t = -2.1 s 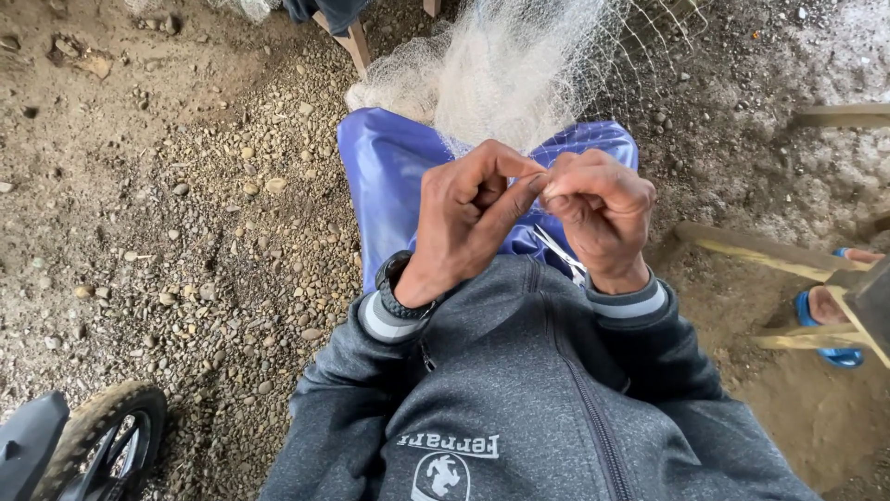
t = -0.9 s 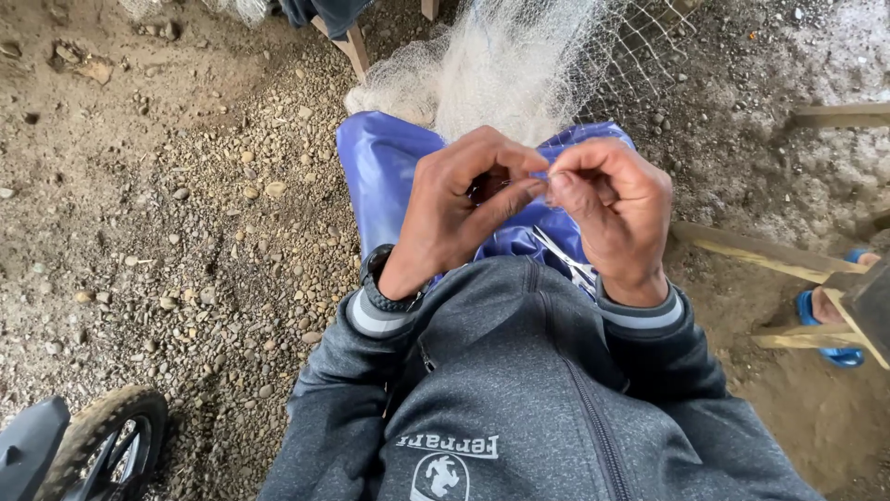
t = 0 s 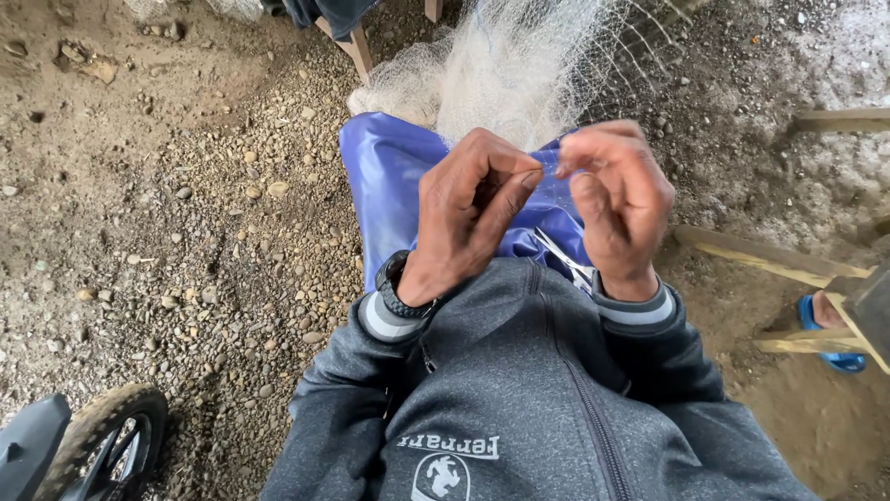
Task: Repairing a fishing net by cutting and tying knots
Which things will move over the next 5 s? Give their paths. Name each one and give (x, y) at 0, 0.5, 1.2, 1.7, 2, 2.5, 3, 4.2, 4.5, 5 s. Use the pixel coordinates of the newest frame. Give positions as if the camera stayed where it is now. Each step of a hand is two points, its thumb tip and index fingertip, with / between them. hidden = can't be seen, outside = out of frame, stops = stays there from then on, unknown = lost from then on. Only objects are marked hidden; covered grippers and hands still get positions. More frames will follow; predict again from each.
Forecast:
white mesh fishing net: (508, 70) (508, 73) (506, 73) (501, 73) (516, 54) (527, 64) (529, 69) (527, 72) (523, 75) (522, 66)
left hand: (536, 172)/(537, 172) (531, 169)/(531, 170) (534, 177)/(533, 179) (529, 177)/(525, 175) (580, 176)/(590, 154) (579, 172)/(581, 149) (582, 191)/(582, 181) (557, 183)/(557, 178) (561, 178)/(553, 182) (558, 177)/(559, 106)
right hand: (577, 174)/(562, 160) (636, 130)/(618, 143) (545, 169)/(544, 166) (760, 146)/(711, 155) (565, 190)/(568, 143) (606, 163)/(595, 159) (593, 170)/(589, 176) (591, 171)/(579, 150) (714, 138)/(666, 142) (589, 158)/(577, 157)

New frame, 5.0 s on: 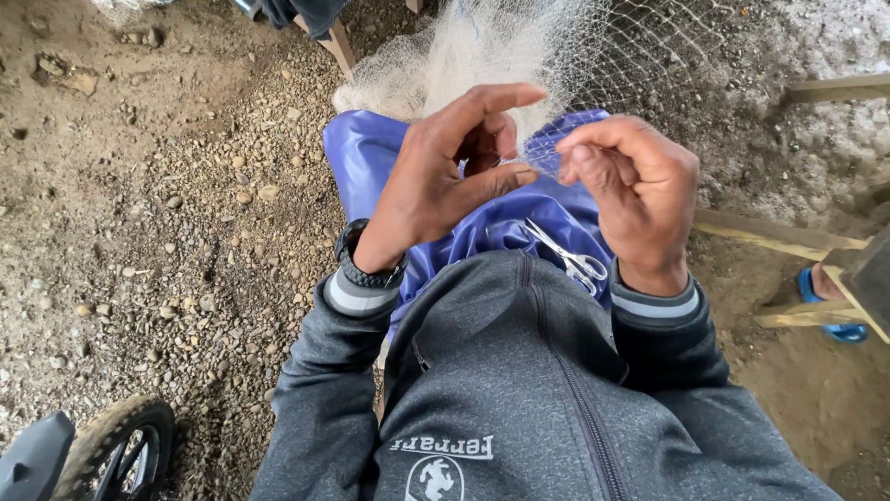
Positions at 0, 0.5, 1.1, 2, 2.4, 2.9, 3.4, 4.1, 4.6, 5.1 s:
left hand: (542, 171)/(539, 97) (536, 158)/(532, 157) (531, 161)/(531, 159) (533, 163)/(535, 160) (543, 173)/(545, 169) (540, 176)/(542, 173) (529, 166)/(529, 165) (524, 175)/(515, 163) (535, 177)/(530, 172) (529, 170)/(527, 165)
right hand: (572, 149)/(561, 148) (546, 164)/(549, 151) (541, 164)/(542, 166) (562, 171)/(550, 145) (649, 99)/(619, 112) (544, 163)/(546, 161) (667, 130)/(636, 127) (565, 156)/(548, 164) (544, 171)/(544, 170) (542, 171)/(538, 175)

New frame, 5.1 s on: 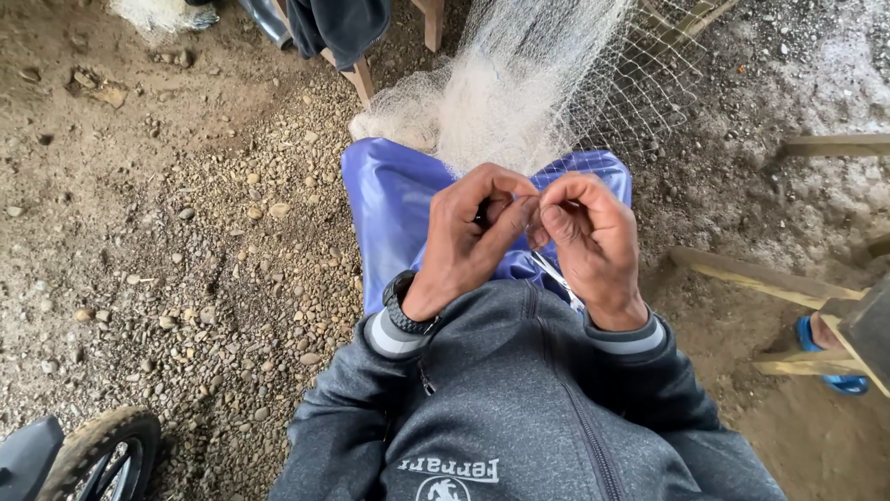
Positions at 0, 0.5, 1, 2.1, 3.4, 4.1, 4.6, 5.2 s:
left hand: (540, 203)/(538, 198) (537, 205)/(534, 209) (542, 209)/(540, 206) (526, 205)/(528, 182) (536, 218)/(534, 213) (536, 218)/(534, 219) (536, 214)/(537, 216) (526, 214)/(530, 214)
right hand: (551, 205)/(547, 208) (545, 212)/(544, 212) (555, 209)/(549, 210) (530, 206)/(533, 194) (540, 228)/(542, 228) (635, 160)/(616, 175) (546, 201)/(540, 202) (560, 203)/(549, 189)

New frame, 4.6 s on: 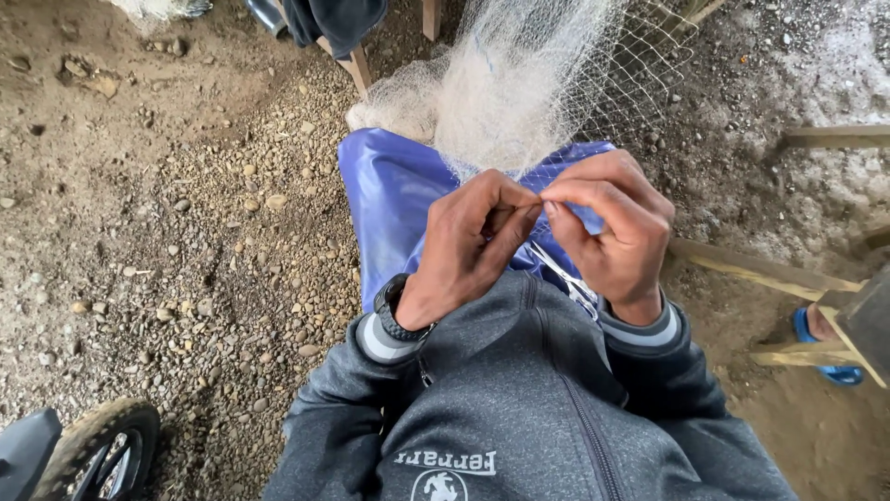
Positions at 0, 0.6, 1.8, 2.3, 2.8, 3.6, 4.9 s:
left hand: (538, 205)/(539, 207) (528, 206)/(532, 205) (537, 198)/(538, 193) (515, 192)/(519, 191) (526, 200)/(529, 196) (523, 199)/(525, 194) (533, 195)/(530, 192)
right hand: (548, 192)/(542, 193) (563, 194)/(552, 180) (563, 173)/(545, 185) (555, 192)/(536, 196) (538, 208)/(535, 200) (535, 208)/(531, 200) (555, 184)/(544, 189)

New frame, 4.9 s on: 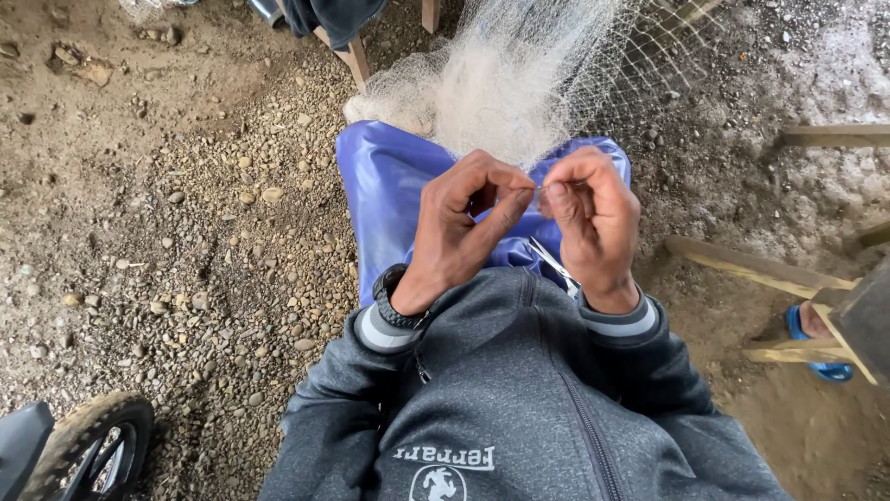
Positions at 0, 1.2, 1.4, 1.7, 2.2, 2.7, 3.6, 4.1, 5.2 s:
left hand: (534, 191)/(531, 187) (553, 199)/(562, 197) (563, 198)/(565, 186) (554, 202)/(540, 180) (553, 192)/(553, 166) (549, 190)/(547, 183) (559, 187)/(560, 180) (540, 187)/(537, 175) (547, 181)/(548, 180)
right hand: (555, 180)/(544, 184) (599, 205)/(585, 156) (557, 206)/(557, 187) (592, 179)/(582, 173) (592, 174)/(579, 175) (562, 190)/(561, 186) (550, 213)/(546, 169) (588, 175)/(571, 167) (554, 192)/(552, 193)

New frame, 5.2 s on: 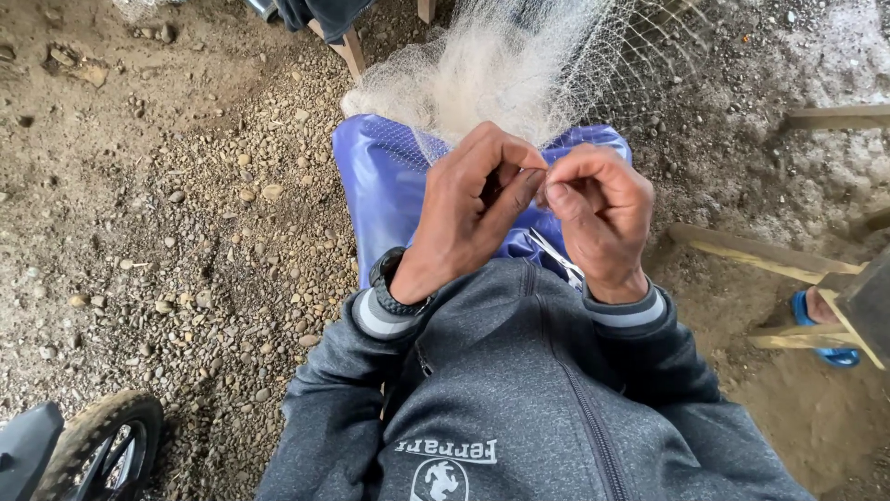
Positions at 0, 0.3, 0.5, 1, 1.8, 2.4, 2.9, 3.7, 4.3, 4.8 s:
left hand: (543, 171)/(544, 170) (543, 184)/(545, 178) (550, 181)/(550, 174) (547, 174)/(542, 168) (545, 180)/(540, 177) (538, 178)/(536, 185) (549, 179)/(551, 176) (537, 187)/(537, 175) (541, 191)/(540, 186) (537, 192)/(536, 189)
right hand: (551, 181)/(550, 182) (550, 200)/(548, 200) (588, 188)/(565, 155) (543, 183)/(541, 158) (553, 180)/(554, 178) (542, 197)/(539, 200) (558, 196)/(550, 159) (552, 187)/(545, 158) (555, 193)/(546, 202) (567, 191)/(552, 154)

